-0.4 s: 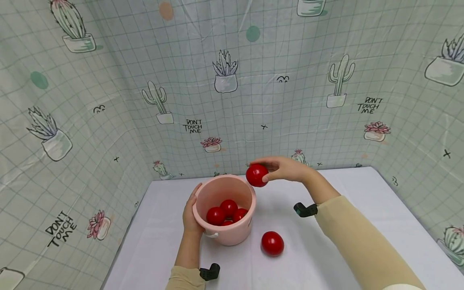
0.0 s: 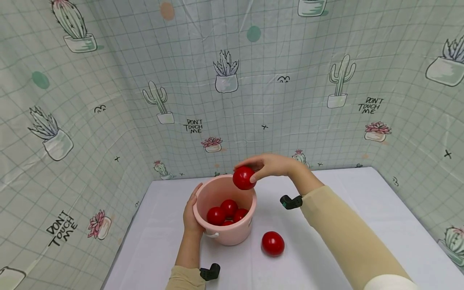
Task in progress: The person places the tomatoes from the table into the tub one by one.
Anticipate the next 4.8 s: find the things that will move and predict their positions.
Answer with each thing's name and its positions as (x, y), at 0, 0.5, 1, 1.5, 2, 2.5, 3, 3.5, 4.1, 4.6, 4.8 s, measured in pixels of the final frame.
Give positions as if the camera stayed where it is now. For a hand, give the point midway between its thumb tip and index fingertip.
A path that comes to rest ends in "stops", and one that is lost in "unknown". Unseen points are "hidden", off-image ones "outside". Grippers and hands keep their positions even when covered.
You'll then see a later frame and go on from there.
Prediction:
red tomato: (244, 178) (226, 185) (214, 195) (214, 208) (228, 207) stops
right hand: (244, 174) (225, 181) (211, 193) (209, 202) (212, 199) (237, 187) (265, 201) (269, 228) (271, 237) stops

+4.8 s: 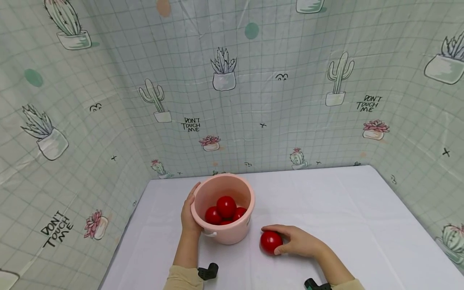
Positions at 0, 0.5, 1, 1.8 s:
red tomato: (271, 242) (272, 227) (267, 198) (236, 184)
right hand: (269, 237) (270, 222) (266, 195) (236, 182)

